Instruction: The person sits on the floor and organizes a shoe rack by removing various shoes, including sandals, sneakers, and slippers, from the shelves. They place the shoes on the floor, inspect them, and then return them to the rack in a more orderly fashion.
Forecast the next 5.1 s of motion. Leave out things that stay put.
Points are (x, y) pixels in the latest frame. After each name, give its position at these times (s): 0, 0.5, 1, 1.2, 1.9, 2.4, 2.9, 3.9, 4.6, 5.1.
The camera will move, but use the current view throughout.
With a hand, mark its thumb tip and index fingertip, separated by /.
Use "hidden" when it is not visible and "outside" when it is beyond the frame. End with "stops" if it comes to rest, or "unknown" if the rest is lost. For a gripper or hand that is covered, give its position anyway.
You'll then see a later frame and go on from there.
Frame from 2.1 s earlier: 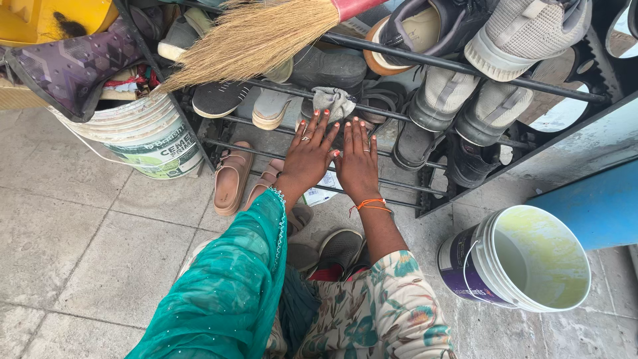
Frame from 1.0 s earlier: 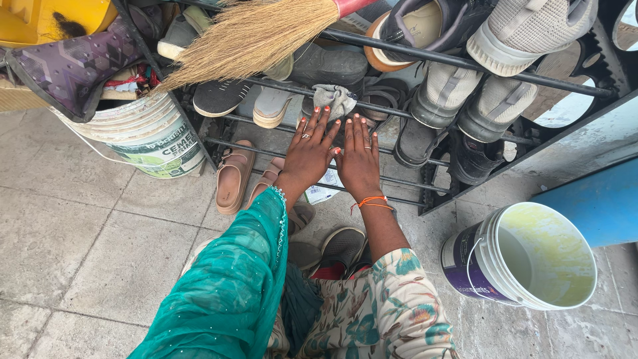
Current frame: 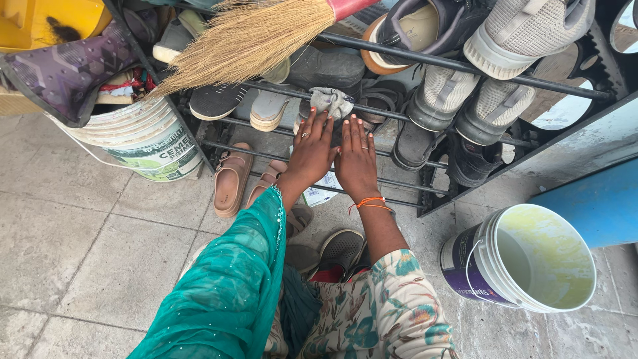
grey sock: (331, 102) (331, 99) (379, 191) (411, 216) (481, 306) hidden hidden hidden hidden hidden
straw broom with red handle: (330, 10) (330, 10) (330, 10) (330, 10) (330, 10) (330, 10) (330, 10) (243, 77) (94, 200) outside
left hand: (338, 151)/(329, 118) (328, 141)/(333, 136) (360, 188)/(362, 171) (350, 195)/(351, 178) (335, 196)/(333, 181) (347, 183)/(350, 160) (297, 125)/(299, 91) (208, 137)/(204, 105) (117, 213)/(96, 171) outside/(7, 352)
right hand: (338, 151)/(348, 121) (334, 148)/(341, 111) (391, 188)/(393, 184) (435, 219)/(439, 214) (500, 292)/(511, 286) (390, 189)/(392, 177) (324, 148)/(328, 123) (312, 96)/(306, 83) (126, 194)/(119, 186) (67, 292)/(76, 284)

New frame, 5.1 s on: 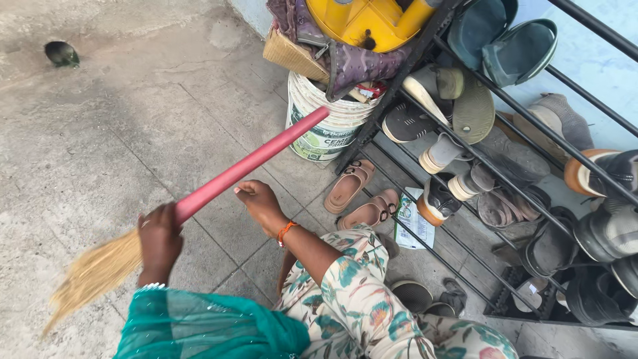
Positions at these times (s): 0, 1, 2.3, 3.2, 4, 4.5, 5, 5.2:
straw broom with red handle: (167, 218) (181, 229) stops
teal slide with white stripes: (519, 53) (519, 53) (499, 84) (370, 235) (370, 246) stops
teal slide with white stripes: (478, 28) (478, 28) (478, 28) (478, 28) (478, 28) (458, 50) (470, 122) (472, 171)
left hand: (178, 228)/(174, 204) (430, 109)/(428, 88) (453, 105)/(448, 99) (372, 231)/(363, 231) (413, 92)/(417, 90) (415, 92)/(416, 85) (437, 168)/(430, 149) (442, 216)/(440, 199)
right hand: (236, 190)/(237, 186) (452, 124)/(448, 123) (476, 127)/(462, 130) (360, 253)/(359, 255) (439, 75)/(460, 53) (454, 99)/(458, 77) (457, 202)/(461, 182) (463, 227)/(474, 213)

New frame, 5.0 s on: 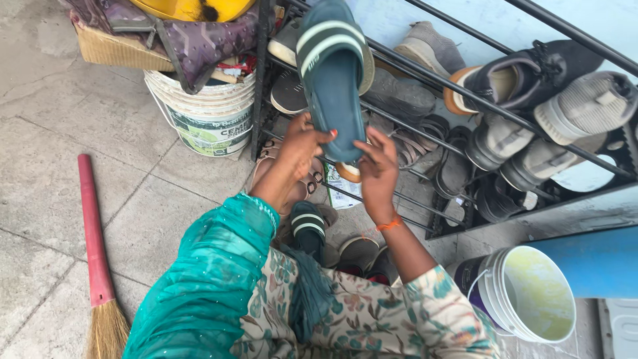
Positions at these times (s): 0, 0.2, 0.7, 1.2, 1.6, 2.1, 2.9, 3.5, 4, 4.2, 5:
teal slide with white stripes: (334, 82) (354, 129) (351, 204) (355, 217) (353, 230) stops
light grey knit sneaker: (586, 107) (586, 107) (586, 107) (586, 107) (586, 107) (573, 102) (432, 143) (320, 179) (331, 218) stops
dark sneaker with tan sole: (518, 80) (518, 80) (518, 80) (518, 80) (518, 80) (518, 80) (518, 80) (518, 80) (518, 80) (506, 83) (415, 136)
left hand: (335, 133)/(325, 115) (357, 177)/(352, 161) (358, 229)/(348, 228) (357, 246)/(351, 236) (380, 218)/(372, 202) (418, 163)/(422, 144) (407, 152)/(405, 148) (326, 180)/(309, 183) (348, 179)/(341, 180) (359, 169)/(356, 172) (356, 151)/(357, 154)
right hand: (362, 162)/(357, 141) (378, 181)/(385, 164) (371, 227)/(372, 217) (371, 239)/(372, 232) (402, 214)/(406, 198) (551, 111)/(620, 88) (413, 234)/(413, 224) (345, 235)/(337, 225) (369, 180)/(364, 174) (441, 123)/(453, 109) (403, 188)/(403, 177)

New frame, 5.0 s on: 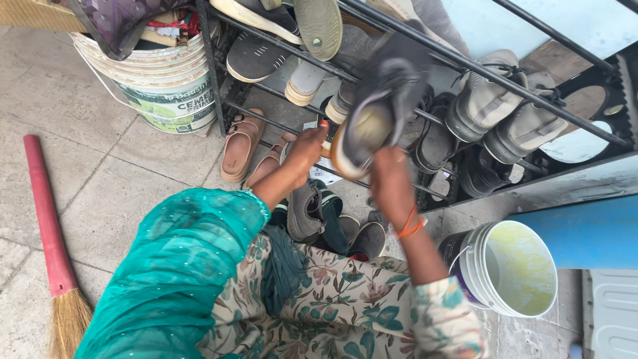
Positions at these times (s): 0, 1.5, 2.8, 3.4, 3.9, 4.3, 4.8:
light grey knit sneaker: (304, 206) (299, 188) (375, 240) (398, 257) (395, 264) stops
dark sneaker with tan sole: (382, 105) (239, 180) (330, 226) (343, 244) stops
pink buckle sandal: (241, 146) (241, 146) (241, 146) (241, 146) (241, 146) (237, 128) (241, 127)
pink buckle sandal: (269, 163) (269, 163) (269, 163) (269, 163) (269, 163) (250, 121) (254, 140)
left hand: (324, 127)/(327, 131) (237, 215)/(212, 206) (298, 235)/(305, 216) (310, 220)/(316, 203) (254, 195)/(248, 178) (239, 175)/(218, 158) (252, 168)/(222, 157)
right hand: (373, 167)/(372, 154) (293, 230)/(306, 226) (351, 273)/(367, 279) (363, 263)/(373, 259) (277, 198)/(285, 189) (275, 179)/(292, 164) (271, 190)/(280, 174)

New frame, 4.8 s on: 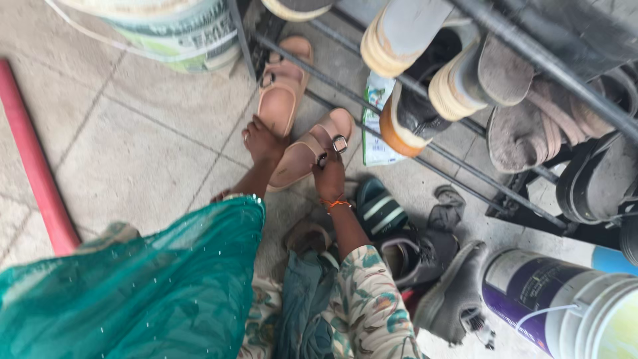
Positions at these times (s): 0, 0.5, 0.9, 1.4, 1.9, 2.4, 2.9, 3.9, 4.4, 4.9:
pink buckle sandal: (282, 90) (272, 130) (368, 197) (481, 281) (447, 270) (452, 282) stops
pink buckle sandal: (311, 150) (337, 191) (414, 242) (450, 293) (439, 293) (489, 349) stops
grey sneaker with thick dark sole: outside outside outside outside outside outside outside outside (520, 212) (463, 246)
left hand: (290, 131)/(252, 114) (280, 155)/(245, 141) (345, 208)/(323, 186) (436, 271)/(420, 230) (425, 258)/(440, 240) (442, 163)/(445, 134) (526, 144)/(521, 106) (590, 220)/(537, 154) (445, 214)/(437, 202) (429, 220)/(420, 213)
right hand: (313, 167)/(326, 146) (345, 204)/(361, 186) (432, 256)/(446, 237) (477, 286)/(483, 267) (463, 270)/(471, 257) (518, 212)/(523, 205) outside (551, 240)/outside outside outside

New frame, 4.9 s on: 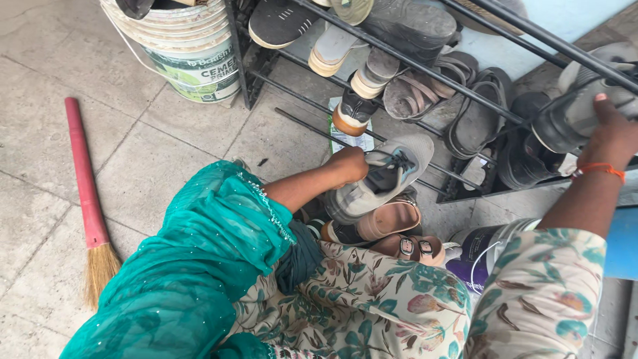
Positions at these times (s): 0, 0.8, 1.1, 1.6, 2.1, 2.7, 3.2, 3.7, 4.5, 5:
grey sneaker with thick dark sole: (381, 179) (333, 172) (282, 172) (251, 176) (214, 161) (214, 161) (214, 161) (214, 161) (214, 161) hidden
grey sneaker with thick dark sole: (588, 105) (438, 157) (335, 206) (289, 179) (279, 184) stops
olive green flip-flop: hidden hidden hidden hidden hidden outside outside (315, 68) (322, 72) (235, 157)
left hand: (361, 171)/(357, 171) (318, 165)/(314, 162) (272, 167)/(266, 165) (264, 176)/(263, 177) (299, 101)/(297, 88) (276, 28)/(277, 26) (270, 18)/(279, 32) (321, 100)/(313, 99) (309, 143)/(303, 145) (223, 166)/(222, 162)
right hand: (601, 94)/(617, 93) (449, 189)/(463, 169) (357, 201)/(361, 186) (302, 196)/(300, 193) (321, 120)/(319, 119) outside outside (325, 141)/(317, 121) (317, 142)/(325, 131) (249, 194)/(246, 191)

